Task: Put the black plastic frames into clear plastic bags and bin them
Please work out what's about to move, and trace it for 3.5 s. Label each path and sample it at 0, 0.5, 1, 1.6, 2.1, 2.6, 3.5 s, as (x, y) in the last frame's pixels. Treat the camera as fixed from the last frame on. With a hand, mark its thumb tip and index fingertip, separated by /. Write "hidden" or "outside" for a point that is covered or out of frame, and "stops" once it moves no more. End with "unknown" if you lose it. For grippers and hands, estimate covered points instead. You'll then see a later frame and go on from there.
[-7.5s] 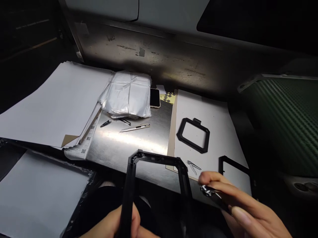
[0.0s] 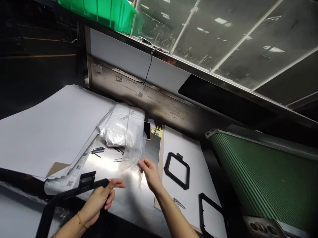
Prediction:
black plastic frame: (70, 205) (98, 212) (101, 229) outside outside outside outside
clear plastic bag: (133, 157) (152, 199) (163, 231) (143, 228) outside outside outside
left hand: (116, 178)/(121, 184) (151, 208)/(138, 219) (138, 232)/(131, 235) outside/(102, 215) outside outside outside
right hand: (138, 160)/(139, 167) (150, 225)/(153, 225) (196, 226)/(195, 234) (162, 204)/(160, 211) outside outside outside

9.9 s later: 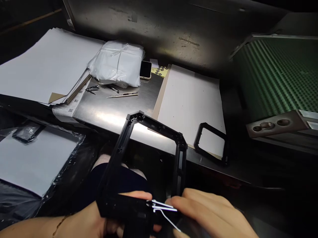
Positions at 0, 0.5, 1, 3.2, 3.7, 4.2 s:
black plastic frame: (145, 169) (147, 164) (148, 161) (125, 148) (124, 147) (127, 149)

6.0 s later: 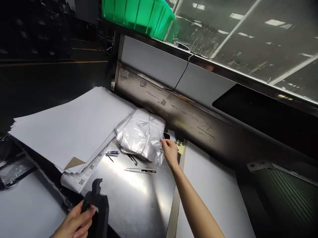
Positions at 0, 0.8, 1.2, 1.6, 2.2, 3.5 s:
black plastic frame: (97, 212) outside outside outside hidden outside
clear plastic bag: (147, 142) outside outside outside outside outside
left hand: (95, 203)/(95, 206) outside outside outside outside outside
right hand: (162, 138)/(161, 145) outside outside outside unknown

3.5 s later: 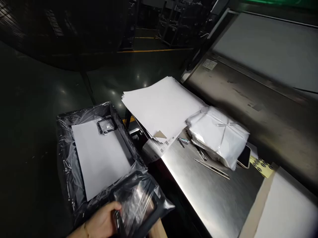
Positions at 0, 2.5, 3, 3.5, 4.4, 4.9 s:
black plastic frame: (139, 206) (104, 137) stops
black plastic frame: hidden outside outside (214, 208) (178, 190) (213, 210)
clear plastic bag: (142, 204) (104, 137) stops
clear plastic bag: hidden hidden hidden hidden (231, 139) (259, 166)
left hand: (122, 201)/(120, 205) outside outside (199, 191)/(199, 187) (183, 179)/(178, 179) (234, 191)/(222, 189)

